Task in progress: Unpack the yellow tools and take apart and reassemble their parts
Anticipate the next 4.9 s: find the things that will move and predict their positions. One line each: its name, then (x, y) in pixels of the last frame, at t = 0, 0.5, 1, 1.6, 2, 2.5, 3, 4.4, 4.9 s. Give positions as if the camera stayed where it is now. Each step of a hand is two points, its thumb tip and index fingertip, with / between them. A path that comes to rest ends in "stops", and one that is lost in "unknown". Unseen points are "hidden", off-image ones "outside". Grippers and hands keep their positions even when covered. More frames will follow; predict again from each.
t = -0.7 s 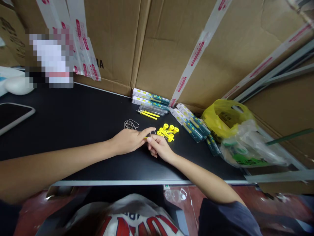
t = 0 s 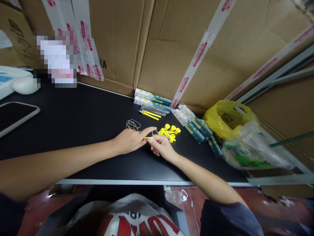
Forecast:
yellow plastic rod with collar: (147, 138) (148, 138) (148, 138) (146, 137) (146, 139) (147, 139) (150, 138) (145, 116) (143, 116)
left hand: (146, 139)/(153, 128) (145, 138)/(153, 129) (144, 138)/(152, 129) (149, 139)/(152, 127) (149, 140)/(155, 128) (148, 140)/(153, 128) (146, 139)/(142, 140) (143, 120)/(138, 123) (144, 118)/(143, 126)
right hand: (149, 138)/(153, 148) (148, 141)/(154, 149) (148, 140)/(153, 148) (150, 136)/(152, 147) (149, 137)/(154, 146) (150, 140)/(158, 148) (149, 140)/(156, 148) (149, 137)/(157, 145) (133, 130)/(141, 132)

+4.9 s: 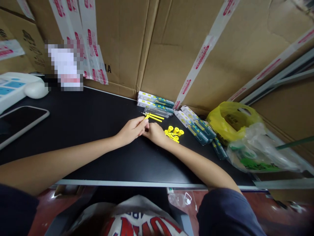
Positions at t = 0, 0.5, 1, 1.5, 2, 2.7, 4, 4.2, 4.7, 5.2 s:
yellow plastic rod with collar: (147, 118) (151, 124) (155, 129) (153, 129) (152, 135) (152, 132) (148, 137) (148, 137) (148, 138) (149, 136)
left hand: (148, 120)/(147, 128) (152, 128)/(148, 139) (147, 124)/(147, 122) (149, 132)/(149, 128) (150, 137)/(151, 134) (147, 133)/(152, 128) (153, 129)/(150, 127) (153, 130)/(150, 127) (153, 131)/(150, 127) (153, 129)/(148, 126)
right hand: (137, 132)/(145, 134) (153, 135)/(151, 129) (161, 127)/(165, 128) (161, 128)/(164, 129) (152, 140)/(155, 131) (156, 135)/(159, 131) (160, 136)/(162, 135) (160, 136)/(162, 135) (158, 136)/(161, 135) (155, 136)/(157, 138)

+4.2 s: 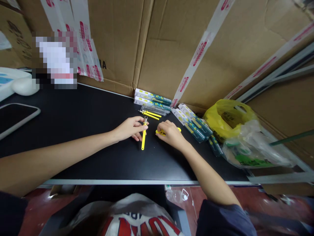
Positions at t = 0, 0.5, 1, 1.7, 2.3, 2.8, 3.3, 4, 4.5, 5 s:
yellow plastic rod with collar: (144, 135) (144, 136) (145, 133) (150, 125) (148, 115) (151, 116) (151, 116) hidden hidden hidden
long white and teal box: (153, 97) (153, 97) (153, 97) (153, 97) (153, 97) (152, 95) (155, 91) (164, 118) stops
left hand: (150, 127)/(148, 125) (150, 128)/(148, 125) (150, 127)/(145, 124) (150, 128)/(144, 122) (148, 144)/(145, 144) (148, 143)/(145, 144) (149, 130)/(146, 132) (144, 118)/(143, 113) stops
right hand: (157, 134)/(159, 133) (156, 134)/(158, 132) (152, 133)/(155, 136) (154, 130)/(156, 131) (155, 119)/(156, 118) (159, 101)/(159, 95) (166, 99)/(164, 93) (175, 122)/(173, 114) stops

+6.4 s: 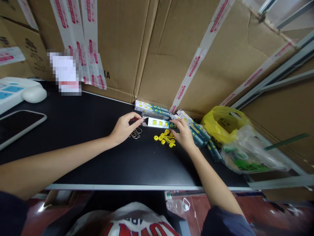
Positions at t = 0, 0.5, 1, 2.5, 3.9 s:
long white and teal box: (163, 123) (164, 123) (162, 124) (160, 127) (165, 134)
left hand: (143, 120)/(142, 122) (145, 123)/(143, 122) (146, 126)/(146, 122) (145, 133)/(134, 132) (145, 135)/(143, 126)
right hand: (171, 129)/(169, 121) (171, 128)/(170, 121) (171, 129)/(169, 121) (173, 133)/(171, 123) (176, 137)/(174, 128)

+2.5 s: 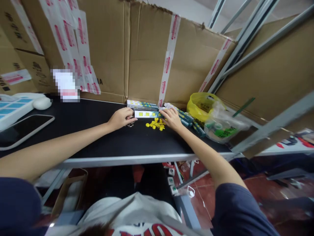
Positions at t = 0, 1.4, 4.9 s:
long white and teal box: (149, 114) (155, 121) hidden
yellow and clear spring scale: hidden (135, 119) (151, 122)
left hand: (136, 119)/(128, 120) (137, 122)/(135, 116) (143, 116)/(139, 118)

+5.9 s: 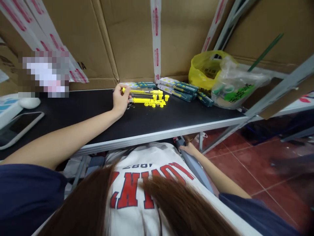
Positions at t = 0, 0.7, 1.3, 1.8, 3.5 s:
yellow and clear spring scale: (142, 92) (143, 97) (135, 97) (141, 102) (143, 102)
left hand: (130, 85)/(126, 89) (132, 90)/(130, 92) (122, 90)/(120, 93) (126, 101)/(124, 102) unknown
right hand: (179, 145)/(179, 141) (174, 150)/(174, 149) (148, 100)/(152, 98) (153, 109)/(156, 106) (156, 100)/(159, 104)

